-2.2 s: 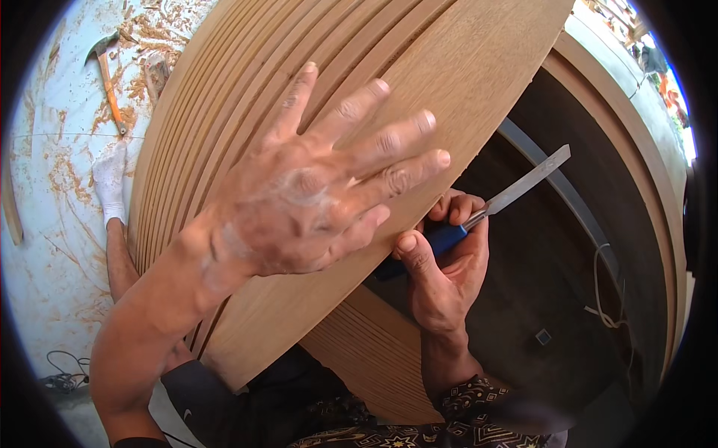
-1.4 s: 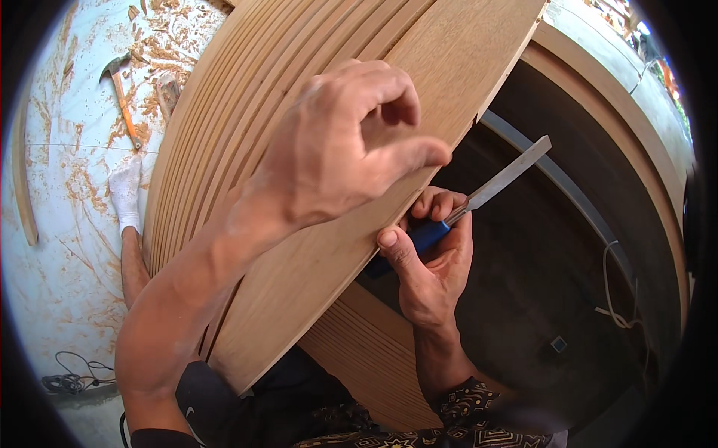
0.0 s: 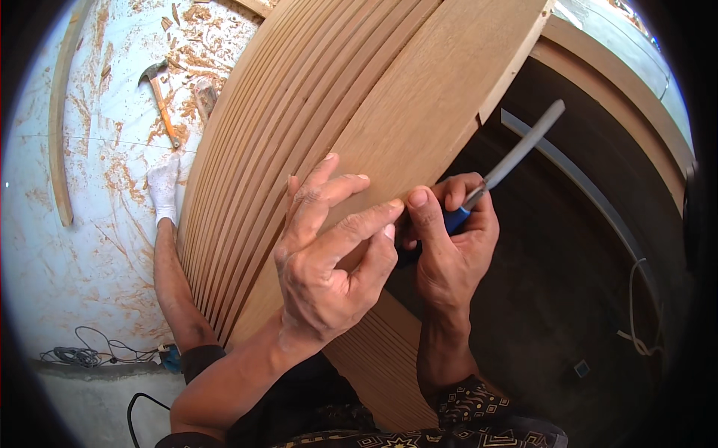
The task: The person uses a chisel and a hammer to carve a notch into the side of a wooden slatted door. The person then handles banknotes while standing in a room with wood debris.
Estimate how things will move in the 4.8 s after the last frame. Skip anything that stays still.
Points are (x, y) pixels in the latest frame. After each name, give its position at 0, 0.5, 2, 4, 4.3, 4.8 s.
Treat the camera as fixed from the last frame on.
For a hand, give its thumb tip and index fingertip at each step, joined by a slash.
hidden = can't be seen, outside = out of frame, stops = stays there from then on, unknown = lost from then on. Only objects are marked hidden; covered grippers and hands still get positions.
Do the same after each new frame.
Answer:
blue-handled chisel: (475, 198) (457, 169) (371, 265) (343, 288) (388, 294) (373, 314)
left hand: (381, 230)/(390, 209) (378, 224)/(384, 187) (327, 202)/(316, 173) unknown
right hand: (418, 189)/(447, 204) (413, 169)/(429, 182) (350, 281)/(359, 278) (317, 322)/(334, 292) (363, 325)/(373, 303) (353, 334)/(357, 324)

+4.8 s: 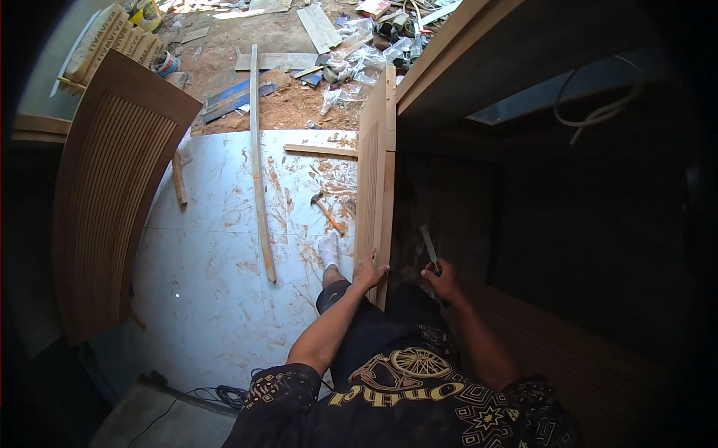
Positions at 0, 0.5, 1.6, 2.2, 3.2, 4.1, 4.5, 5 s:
blue-handled chisel: (434, 259) (424, 264) (364, 371) (300, 396) (364, 405) (365, 375) stops
slatted wooden door: (372, 202) (372, 202) (372, 202) (372, 202) (368, 301) (368, 331) stops
left hand: (389, 268)/(374, 250) (387, 269)/(376, 251) (360, 283)/(382, 289) (372, 288)/(384, 291) (366, 309)/(371, 300) (351, 307)/(361, 305) stops
right hand: (424, 272)/(430, 270) (404, 271)/(410, 273) (359, 359)/(359, 364) (297, 390)/(294, 392) (347, 398)/(358, 398) (358, 382)/(365, 377) (356, 385)/(367, 381) (353, 387)/(358, 383)

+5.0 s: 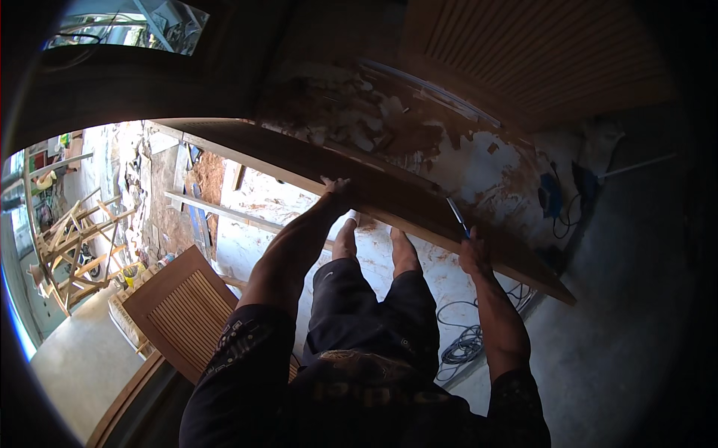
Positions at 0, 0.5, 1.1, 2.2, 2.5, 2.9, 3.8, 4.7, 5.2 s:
blue-handled chisel: (464, 228) (467, 221) (471, 213) (469, 244) (467, 255) (458, 287) (452, 323) (470, 368) (502, 340)
slatted wooden door: (376, 193) (370, 189) (374, 187) (367, 187) (367, 185) (358, 185) (407, 189) (438, 208) (420, 206)
left hand: (344, 200)/(357, 190) (358, 195)/(360, 187) (366, 196)/(368, 186) (347, 193)/(351, 180) (343, 195)/(351, 181) (339, 197)/(347, 187) (338, 187)/(351, 175) (437, 249)/(452, 220) (463, 264)/(473, 234)
right hand: (467, 251)/(469, 240) (472, 246)/(472, 241) (463, 248)/(467, 226) (438, 259)/(459, 241) (435, 269)/(454, 254) (427, 297)/(445, 286) (422, 323)/(441, 317) (449, 367)/(462, 362) (486, 345)/(492, 337)

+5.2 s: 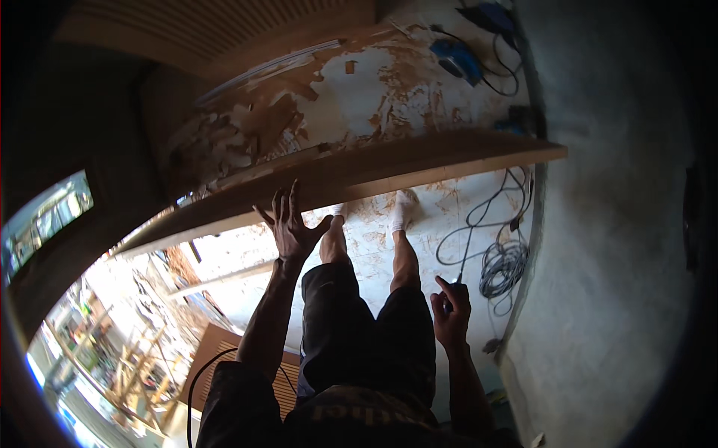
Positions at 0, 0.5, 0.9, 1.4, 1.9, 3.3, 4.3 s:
blue-handled chisel: (460, 277) (345, 268) (285, 318) (335, 338) (298, 285) (278, 390) (507, 300)
claw hammer with orange handle: (142, 263) (142, 263) (142, 263) (142, 263) (192, 257) outside outside
left hand: (329, 217)/(297, 181) (363, 273)/(375, 262) (286, 316)/(293, 308) (334, 333)/(339, 333) (295, 282)/(299, 284) (275, 390)/(293, 381) (523, 314)/(534, 302)
right hand: (437, 294)/(439, 279) (363, 286)/(362, 272) (295, 330)/(280, 312) (255, 223)/(252, 212) (232, 208)/(228, 204) (338, 410)/(350, 388) (546, 337)/(561, 324)

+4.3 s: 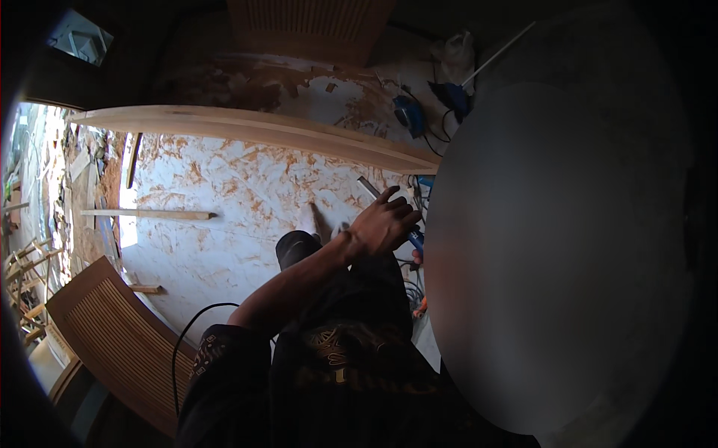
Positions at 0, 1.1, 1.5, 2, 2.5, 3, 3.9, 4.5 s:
blue-handled chisel: (393, 211) (410, 151) (408, 150) (407, 149) (405, 144) (402, 142) (396, 136) (392, 138)
claw hammer with orange handle: (423, 305) (449, 159) (447, 157) (446, 156) (463, 154) (450, 155) (448, 145) (432, 147)
left hand: (408, 233)/(417, 218) (428, 141)/(410, 148) (425, 139)/(409, 146) (424, 138)/(408, 146) (417, 131)/(403, 142) (412, 127)/(400, 140) (404, 120)/(395, 137) (401, 119)/(393, 136)
right hand: (430, 243)/(445, 243) (465, 156)/(459, 163) (462, 155)/(458, 161) (465, 152)/(457, 161) (475, 170)/(478, 171) (464, 172)/(467, 173) (468, 158)/(467, 164) (451, 161)/(453, 170)

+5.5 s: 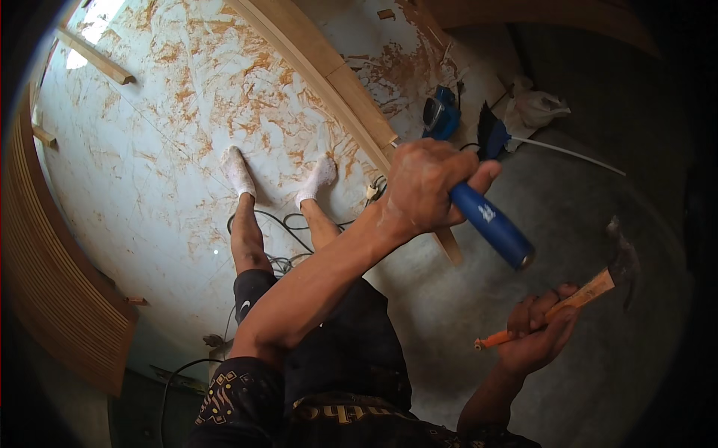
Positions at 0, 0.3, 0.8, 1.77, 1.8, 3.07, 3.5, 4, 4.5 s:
blue-handled chisel: (451, 188) (439, 194) (448, 220) (444, 210) (444, 211) (449, 201) (450, 195) (450, 194) (447, 210)
claw hammer with orange handle: (563, 308) (552, 292) (544, 290) (555, 316) (555, 320) (524, 337) (546, 354) (544, 350) (495, 274)
left hand: (491, 179)/(453, 189) (486, 185)/(448, 196) (481, 209)/(448, 216) (479, 199)/(445, 210) (479, 198)/(444, 209) (483, 182)/(448, 197) (486, 177)/(450, 195) (485, 176)/(448, 193) (482, 194)/(449, 203)
right hand: (577, 309)/(558, 284) (568, 293)/(549, 274) (559, 285)/(540, 270) (560, 320)/(544, 295) (559, 328)/(544, 302) (510, 351)/(509, 333) (527, 360)/(521, 340) (517, 337)/(511, 328) (475, 264)/(483, 264)

